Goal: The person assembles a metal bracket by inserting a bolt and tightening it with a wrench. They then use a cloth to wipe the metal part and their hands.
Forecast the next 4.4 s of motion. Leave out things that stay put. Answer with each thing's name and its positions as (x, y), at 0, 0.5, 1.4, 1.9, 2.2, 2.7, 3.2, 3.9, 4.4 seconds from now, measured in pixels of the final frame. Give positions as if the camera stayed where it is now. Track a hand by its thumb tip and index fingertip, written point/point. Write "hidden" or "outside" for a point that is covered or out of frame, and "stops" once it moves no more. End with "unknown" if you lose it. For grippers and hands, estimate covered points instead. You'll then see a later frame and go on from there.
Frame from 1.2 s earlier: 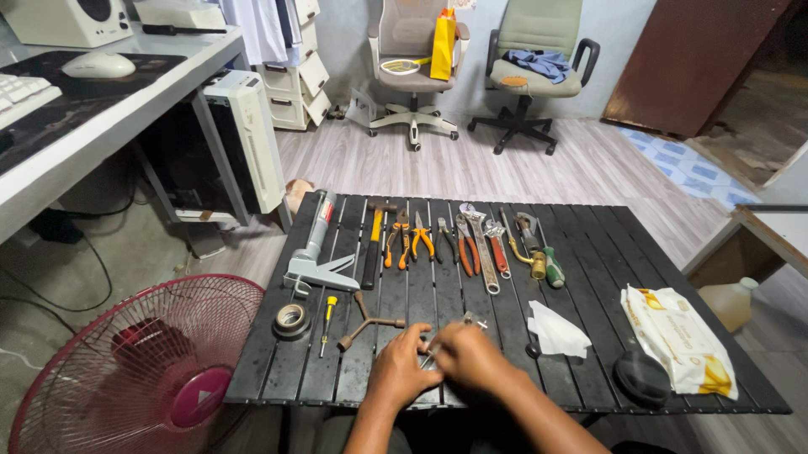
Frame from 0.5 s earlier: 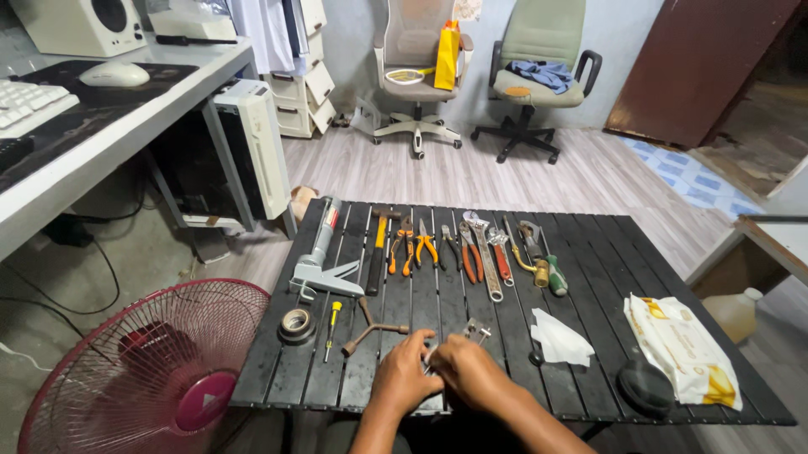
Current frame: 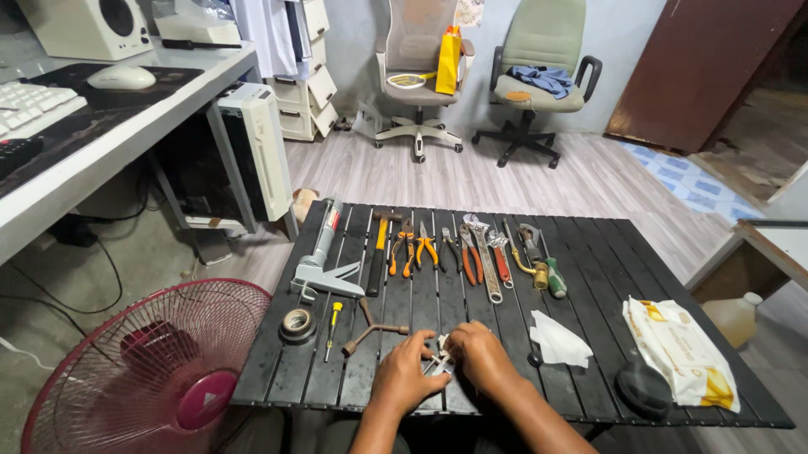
small crumpled white wipe: (444, 342) (441, 356) (462, 317) (461, 325) (467, 321) (463, 325) (458, 329) (468, 316) (462, 322)
left hand: (446, 378)/(431, 335) (446, 377)/(436, 340) (449, 380)/(442, 359) (449, 378)/(438, 341) (450, 379)/(438, 341) (445, 380)/(433, 327) (447, 377)/(431, 329) (447, 377)/(442, 354) (447, 376)/(432, 337)
right hand: (461, 354)/(453, 350) (466, 371)/(449, 361) (473, 331)/(464, 324) (474, 341)/(461, 333) (482, 336)/(468, 323) (452, 365)/(437, 356) (471, 338)/(461, 329) (476, 327)/(473, 326) (469, 343)/(459, 336)

